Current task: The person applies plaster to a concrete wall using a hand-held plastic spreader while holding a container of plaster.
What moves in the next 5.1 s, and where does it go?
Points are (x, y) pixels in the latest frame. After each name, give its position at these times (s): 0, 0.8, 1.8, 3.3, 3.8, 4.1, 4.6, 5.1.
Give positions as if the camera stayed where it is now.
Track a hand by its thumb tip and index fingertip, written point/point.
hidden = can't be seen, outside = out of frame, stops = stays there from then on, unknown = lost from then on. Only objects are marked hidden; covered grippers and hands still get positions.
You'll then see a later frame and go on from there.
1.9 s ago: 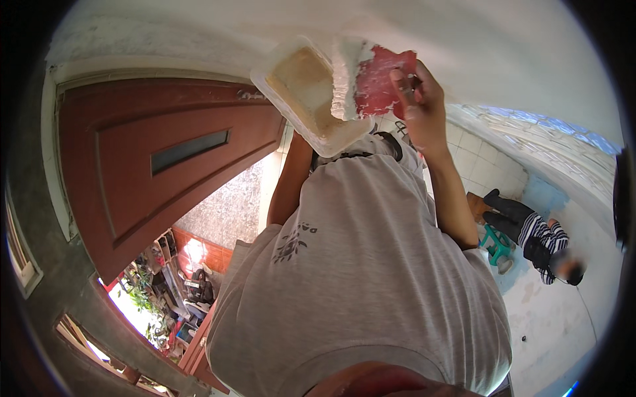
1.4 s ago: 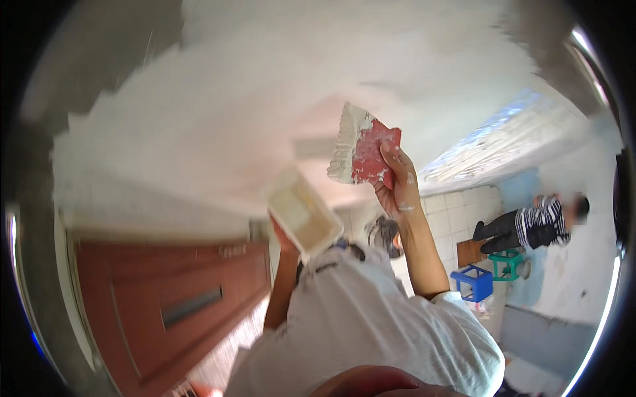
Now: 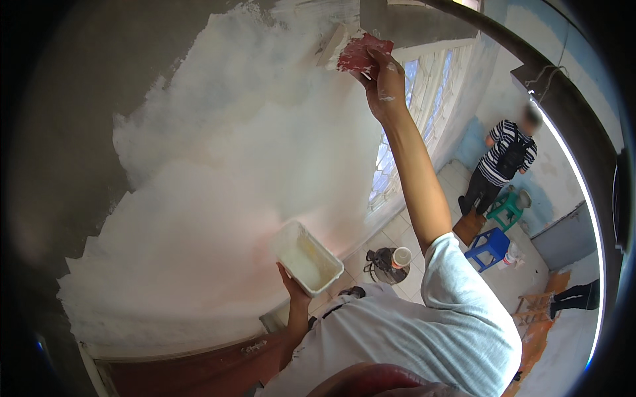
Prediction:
red plastic plaster spreader: (358, 51) (342, 31) (347, 52) (217, 291) (249, 304) (172, 311) (94, 203) (149, 176)
rectangular plastic plaster container: (307, 258) (316, 248) (306, 261) (259, 308) (260, 322) (258, 324) (258, 337) (260, 333)
left hand: (278, 263)/(294, 249) (285, 253)/(306, 240) (275, 266)/(295, 255) (234, 330)/(235, 306) (243, 346)/(242, 323) (247, 349)/(245, 325) (251, 359)/(245, 339) (253, 356)/(247, 336)
right hand: (375, 50)/(362, 45) (349, 5)/(339, 13) (364, 33)/(357, 43) (221, 280)/(212, 275) (252, 288)/(242, 290) (176, 292)/(167, 308) (127, 189)/(110, 186) (173, 184)/(147, 172)

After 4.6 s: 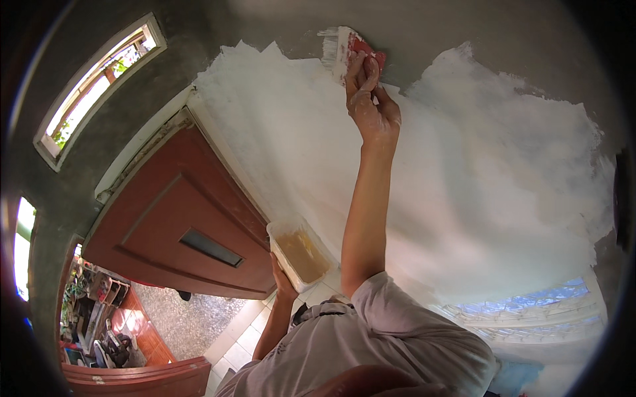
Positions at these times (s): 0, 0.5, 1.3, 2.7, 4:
red plastic plaster spreader: (358, 54) (428, 105) (448, 95) (357, 237) (348, 247)
rectangular plastic plaster container: (300, 254) (305, 255) (321, 244) (325, 250) (318, 265)
left hand: (274, 255)/(292, 243) (278, 255)/(296, 243) (292, 244)/(312, 235) (290, 239)/(314, 234) (285, 255)/(308, 248)
right hand: (392, 82)/(381, 62) (436, 134)/(429, 102) (454, 119)/(441, 83) (367, 235)/(365, 230) (368, 254)/(353, 265)

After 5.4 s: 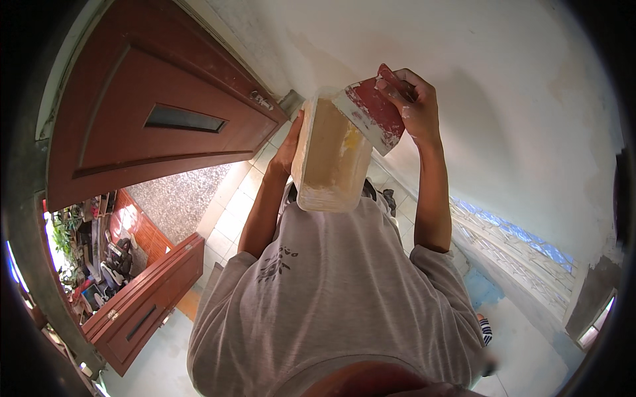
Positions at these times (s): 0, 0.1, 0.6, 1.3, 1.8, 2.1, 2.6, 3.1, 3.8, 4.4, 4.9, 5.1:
red plastic plaster spreader: (373, 109) (372, 109) (367, 104) (361, 94) (376, 58) (391, 70) (372, 127) (380, 110) (362, 103) (376, 77) (405, 70) (378, 122)
rectangular plastic plaster container: (332, 151) (333, 150) (336, 143) (333, 152) (343, 162) (323, 139) (317, 124) (328, 130) (343, 150) (354, 159) (338, 137) (328, 131)
left hand: (300, 114)/(326, 111) (299, 110)/(329, 112) (295, 109)/(327, 107) (293, 118)/(322, 114) (303, 124)/(333, 123) (285, 121)/(319, 114) (283, 110)/(313, 101) (287, 111)/(318, 105) (307, 112)/(333, 112) (323, 123)/(342, 127) (297, 114)/(332, 109) (292, 112)/(324, 107)
right hand: (378, 83)/(381, 85) (378, 82)/(382, 83) (378, 80)/(382, 84) (379, 72)/(380, 80) (396, 51)/(393, 53) (405, 85)/(416, 77) (392, 143)/(393, 137) (393, 115)/(400, 104) (367, 79)/(382, 89) (388, 62)/(399, 70) (423, 77)/(426, 76) (407, 131)/(402, 126)

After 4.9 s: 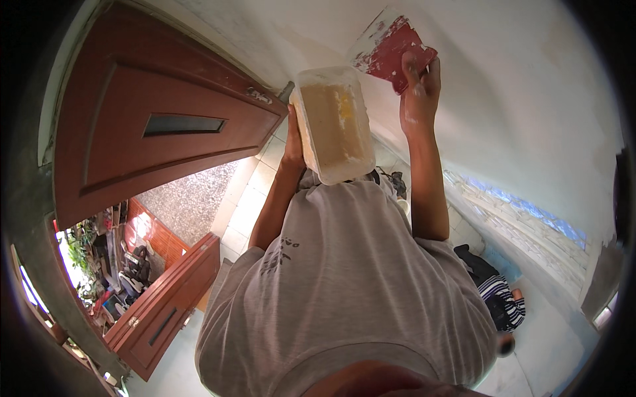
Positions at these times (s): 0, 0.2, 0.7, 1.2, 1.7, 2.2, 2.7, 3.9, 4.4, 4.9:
red plastic plaster spreader: (392, 50) (365, 105) (378, 87) (370, 86) (355, 91) (385, 74) (346, 7) hidden hidden outside
rectangular plastic plaster container: (333, 124) (323, 119) (326, 117) (335, 125) (336, 130) (330, 124) (321, 113) (305, 113) (309, 113) (313, 100)
left hand: (289, 106)/(324, 98) (284, 105)/(317, 96) (279, 103)/(314, 94) (289, 110)/(321, 99) (295, 110)/(329, 102) (284, 109)/(315, 99) (279, 111)/(304, 94) (263, 121)/(283, 102) (266, 118)/(289, 101) (269, 105)/(294, 85)
right hand: (410, 54)/(414, 53) (396, 112)/(391, 107) (389, 98)/(395, 89) (374, 94)/(382, 93) (364, 101)/(372, 100) (401, 88)/(404, 79) (379, 24)/(362, 21) unknown

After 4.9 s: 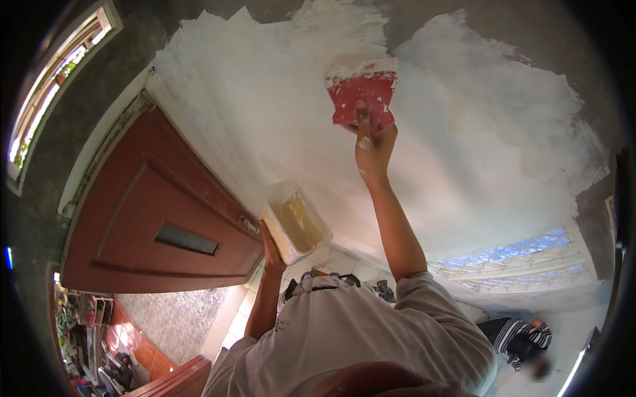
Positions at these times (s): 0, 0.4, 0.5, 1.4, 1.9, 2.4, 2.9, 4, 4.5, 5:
red plastic plaster spreader: (362, 91) (365, 73) (357, 58) (307, 222) (310, 207) (313, 215) (351, 200) (353, 86) (381, 2) (382, 32)
rectangular plastic plaster container: (295, 221) (293, 223) (290, 225) (299, 222) (304, 226) (302, 231) (303, 223) (342, 203) (343, 203) (336, 206)
left hand: (263, 226)/(280, 211) (260, 227)/(278, 213) (260, 235)/(273, 217) (266, 218)/(293, 207) (268, 220)/(297, 206) (269, 226)/(291, 208) (275, 224)/(294, 209) (308, 199)/(334, 184) (310, 206)/(332, 184) (300, 199)/(326, 186)
right hand: (359, 105)/(353, 104) (363, 78)/(356, 80) (356, 64)/(351, 68) (311, 228)/(311, 211) (316, 218)/(318, 213) (318, 220)/(324, 218) (363, 202)/(360, 194) (351, 110)/(349, 86) (394, 30)/(392, 7) (416, 62)/(391, 29)

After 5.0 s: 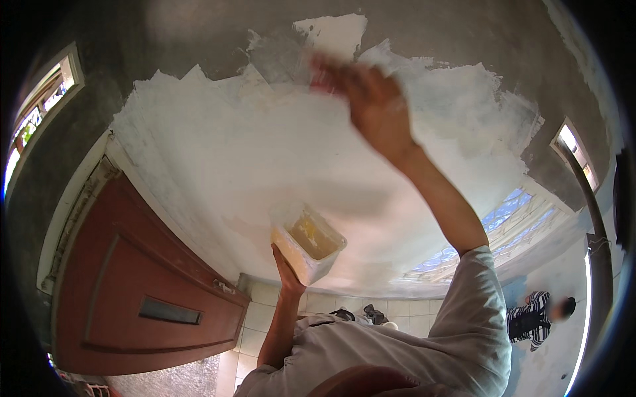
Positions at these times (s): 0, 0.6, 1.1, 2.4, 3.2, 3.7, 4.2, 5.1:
red plastic plaster spreader: (326, 74) (302, 133) (327, 112) (280, 78) (254, 103) (242, 72) (343, 30) (249, 81)
rectangular plastic plaster container: (309, 242) (319, 242) (320, 242) (304, 244) (295, 248) (287, 246) (288, 248) hidden
left hand: (275, 244)/(295, 226) (286, 246)/(305, 226) (284, 241)/(308, 226) (271, 249)/(290, 228) (265, 258)/(280, 236) (259, 258)/(274, 237) (256, 256)/(274, 236) unknown
right hand: (357, 94)/(334, 70) (323, 145)/(311, 131) (345, 132)/(333, 113) (292, 98)/(287, 80) (261, 123)/(251, 103) (244, 95)/(241, 76) (346, 58)/(347, 25) (241, 104)/(247, 87)

